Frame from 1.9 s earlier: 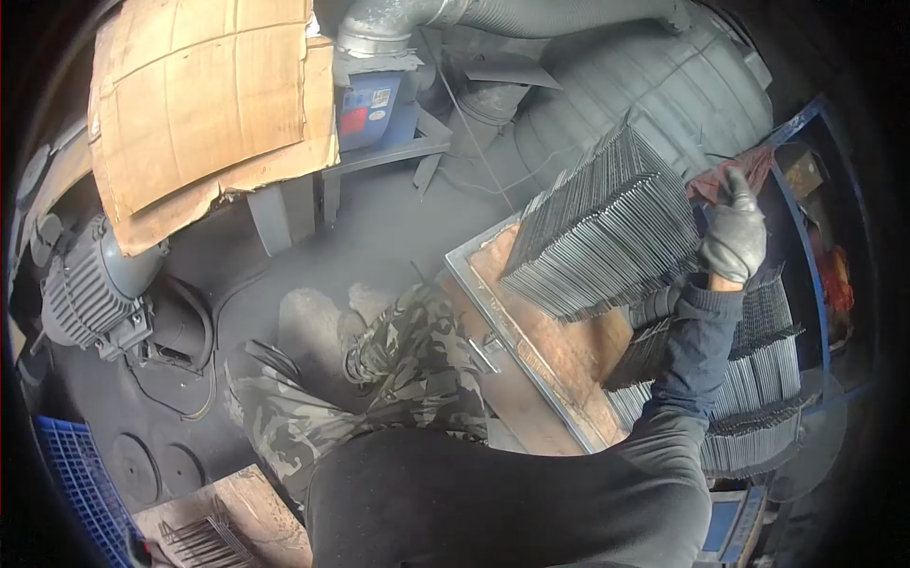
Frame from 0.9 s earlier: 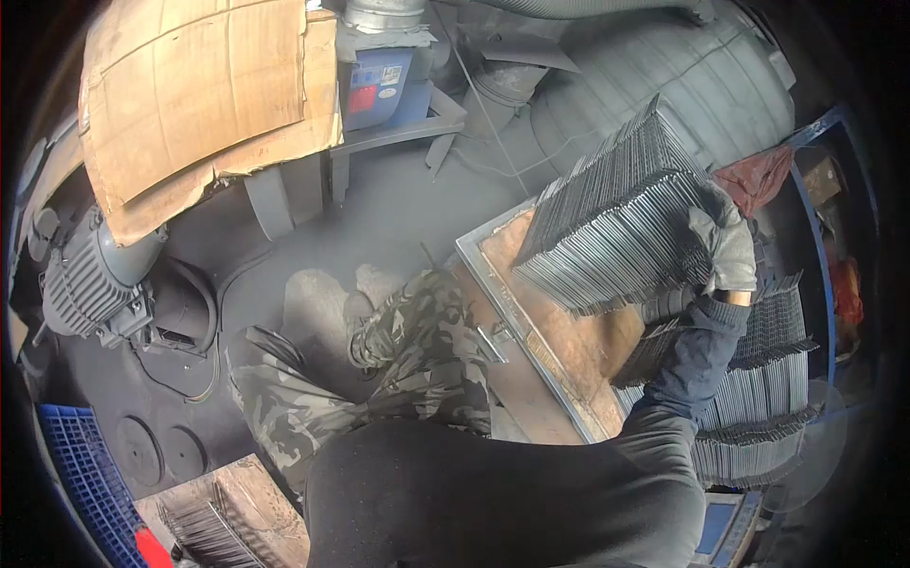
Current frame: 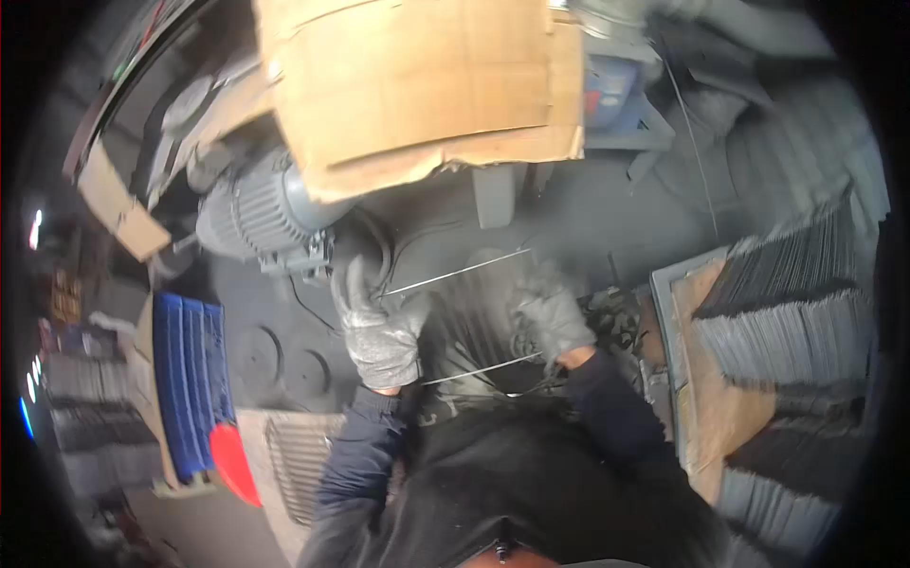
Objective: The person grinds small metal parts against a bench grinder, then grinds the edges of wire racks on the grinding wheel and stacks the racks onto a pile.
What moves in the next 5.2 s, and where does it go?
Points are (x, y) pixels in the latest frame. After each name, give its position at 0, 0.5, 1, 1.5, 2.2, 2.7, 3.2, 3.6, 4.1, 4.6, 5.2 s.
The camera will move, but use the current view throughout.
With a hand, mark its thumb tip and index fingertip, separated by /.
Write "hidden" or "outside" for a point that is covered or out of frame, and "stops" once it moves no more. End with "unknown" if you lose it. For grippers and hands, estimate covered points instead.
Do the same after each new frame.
metal wire rack: (472, 318) (518, 274) (533, 278) (516, 278) (554, 280) (541, 283) (523, 285) (470, 300) (508, 291) (560, 286) (563, 264)
left hand: (417, 305)/(408, 278) (477, 280)/(482, 276) (491, 273)/(486, 267) (468, 275)/(468, 275) (491, 270)/(491, 266) (485, 272)/(485, 270) (467, 280)/(468, 275) (423, 304)/(427, 290) (455, 283)/(464, 284) (467, 248)/(490, 248) (480, 247)/(500, 247)
right hand: (515, 299)/(514, 289) (570, 254)/(568, 256) (575, 249)/(580, 256) (555, 249)/(556, 256) (581, 256)/(583, 259) (572, 255)/(576, 260) (560, 260)/(561, 260) (508, 258)/(512, 257) (553, 270)/(550, 257) (606, 263)/(590, 259) (592, 249)/(583, 244)

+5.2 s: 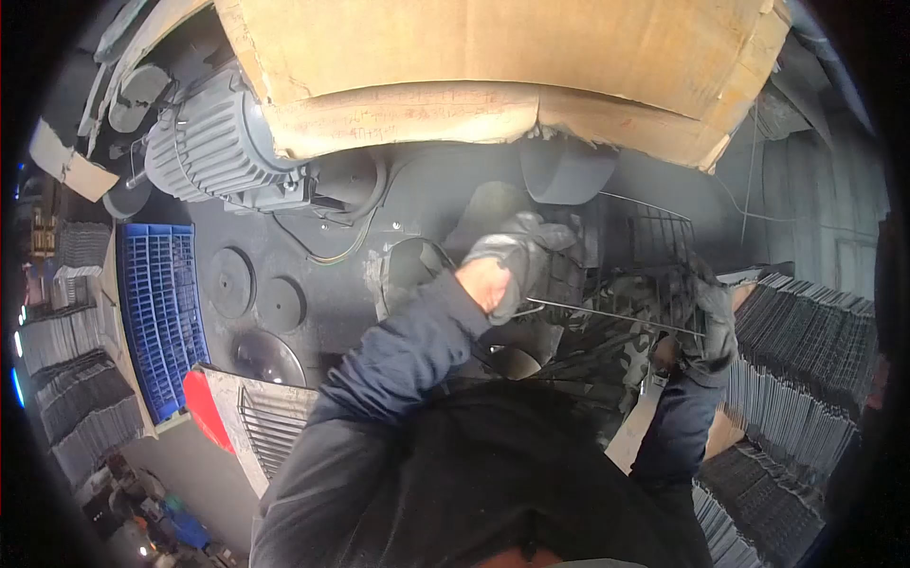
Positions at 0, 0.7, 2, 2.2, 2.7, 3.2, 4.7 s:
metal wire rack: (614, 258) (493, 279) (612, 347) (558, 329) (566, 262) (588, 265) (494, 248)
left hand: (534, 235)/(557, 235) (417, 278)/(439, 265) (509, 372)/(516, 337) (484, 330)/(484, 306) (511, 252)/(511, 246) (519, 242)/(521, 234) (424, 307)/(441, 264)
right hand: (669, 274)/(655, 256) (565, 278)/(546, 266) (646, 407)/(650, 370) (655, 367)/(666, 327) (627, 242)/(625, 236) (637, 241)/(636, 236) (556, 258)/(552, 231)

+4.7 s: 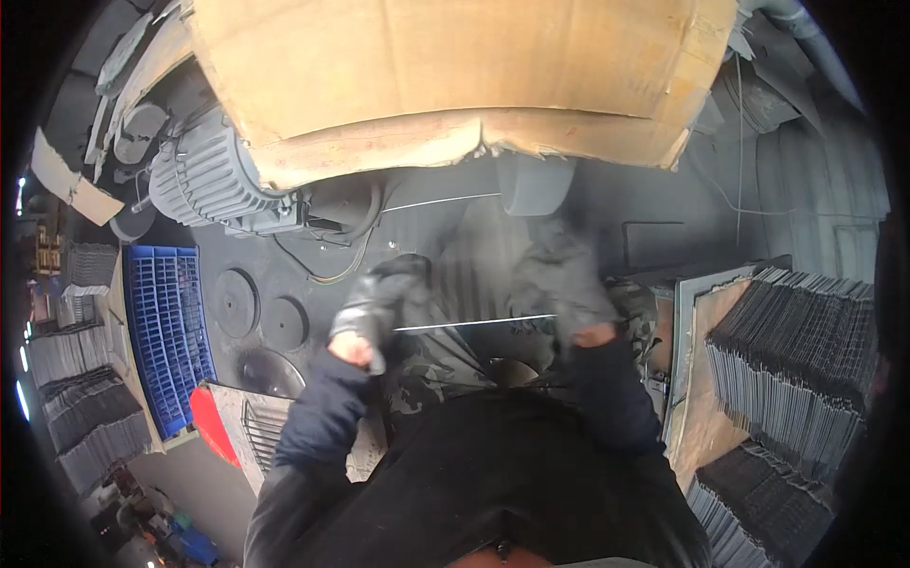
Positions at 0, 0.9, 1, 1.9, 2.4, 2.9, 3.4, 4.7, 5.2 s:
metal wire rack: (469, 261) (458, 480) (822, 486) hidden hidden hidden hidden hidden hidden
metal wire rack: (267, 437) (267, 437) (267, 437) (267, 437) (403, 381) (550, 259) (557, 267) (460, 278) (493, 269)
left hand: (402, 319)/(421, 279) (255, 479)/(239, 437) (258, 457)/(240, 426) (277, 436)/(267, 419) (327, 432)/(318, 420) (490, 273)/(495, 264) (481, 268)/(482, 267) (412, 267)/(429, 264) (432, 292)/(460, 268)
right hand: (531, 268)/(527, 243) (637, 472)/(630, 407) unknown

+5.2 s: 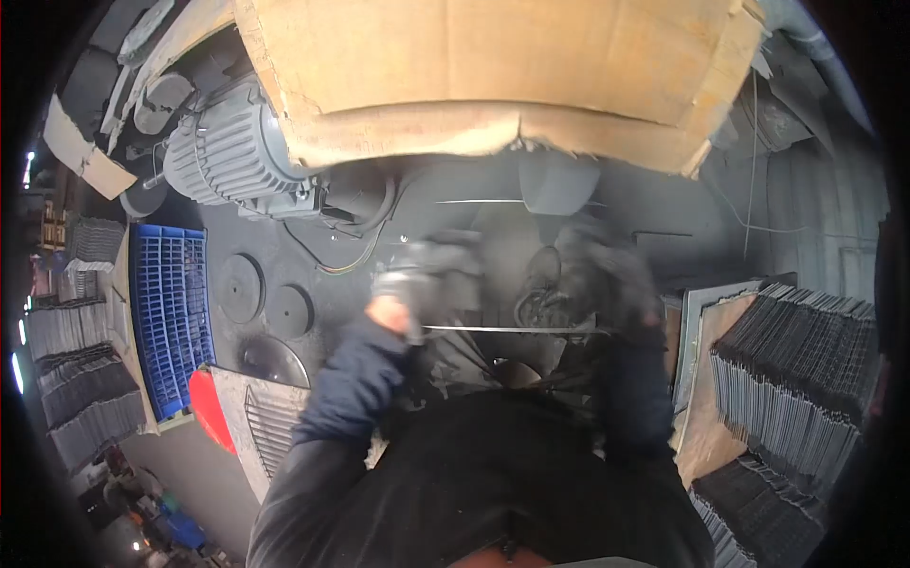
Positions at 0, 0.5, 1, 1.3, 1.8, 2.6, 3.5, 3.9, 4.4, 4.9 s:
metal wire rack: (509, 267) (447, 367) (633, 330) (596, 316) (585, 279) (553, 266) (550, 272) (478, 262) (567, 263) (624, 310)
left hand: (454, 282)/(480, 261) (374, 364)/(376, 348) (504, 385)/(463, 314) (514, 323)/(510, 301) (537, 259)/(537, 252) (502, 260)/(504, 258) (496, 297)/(505, 276) (425, 259)/(450, 255) (507, 275)/(525, 261) (557, 301)/(570, 284)
right hand: (580, 257)/(573, 235) (598, 325)/(611, 270) (668, 378)/(653, 359) (626, 367)/(623, 337) (636, 266)/(638, 260) (604, 250)/(609, 241) (617, 260)/(612, 238) (556, 258)/(541, 228) (646, 255)/(619, 239) (700, 329)/(692, 284)

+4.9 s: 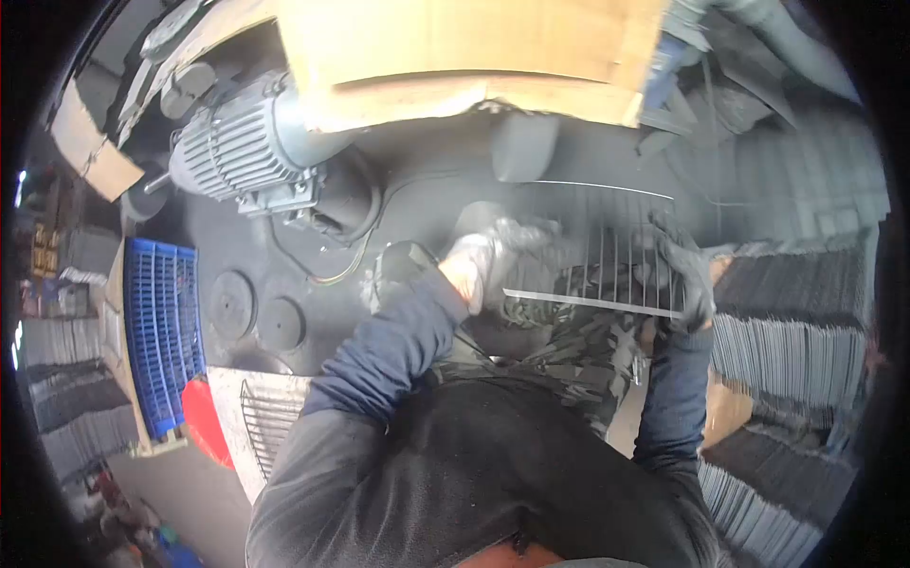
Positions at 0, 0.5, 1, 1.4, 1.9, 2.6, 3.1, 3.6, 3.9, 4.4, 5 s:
metal wire rack: (594, 246) (631, 350) (620, 357) (858, 412) hidden hidden hidden hidden hidden hidden hidden
metal wire rack: (273, 423) (273, 423) (273, 423) (273, 423) (273, 423) (273, 423) (273, 423) (289, 441) (298, 427) (498, 296) (543, 240)
left hand: (534, 247)/(545, 235) (562, 333)/(572, 311) (552, 356)/(546, 333) (535, 297)/(513, 252) (546, 324)/(547, 304) (544, 341)/(541, 326) (235, 436)/(225, 429) (242, 447)/(241, 447) (236, 430)/(230, 425) (431, 281)/(378, 232) (498, 239)/(492, 236)
right hand: (667, 250)/(654, 220) (710, 436)/(699, 334) (666, 394)/(665, 366) (812, 453)/(829, 429) unknown

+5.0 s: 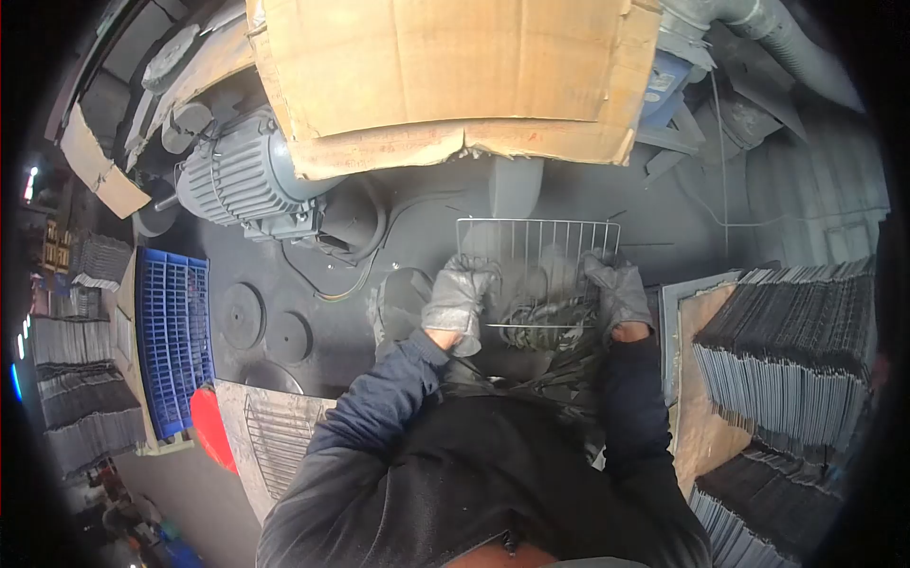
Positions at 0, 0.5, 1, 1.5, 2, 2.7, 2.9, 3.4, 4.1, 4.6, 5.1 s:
metal wire rack: (537, 273) (543, 271) (516, 273) (492, 272) (474, 277) (510, 277) (554, 279) (571, 271) (390, 359) (569, 271) (538, 299)
left hand: (489, 275)/(484, 271) (488, 270)/(485, 262) (467, 272)/(464, 272) (448, 275)/(451, 278) (435, 276)/(435, 277) (449, 286)/(460, 282) (477, 272)/(496, 264) (476, 269)/(495, 254) (353, 362)/(358, 343) (461, 348)/(434, 298) (492, 305)/(495, 296)
right hand: (584, 259)/(584, 263) (592, 255)/(586, 257) (562, 247)/(562, 249) (544, 242)/(546, 244) (531, 246)/(533, 249) (563, 264)/(561, 239) (602, 267)/(600, 244) (618, 266)/(618, 240) (473, 328)/(477, 281) (611, 332)/(603, 320) (592, 289)/(591, 281)

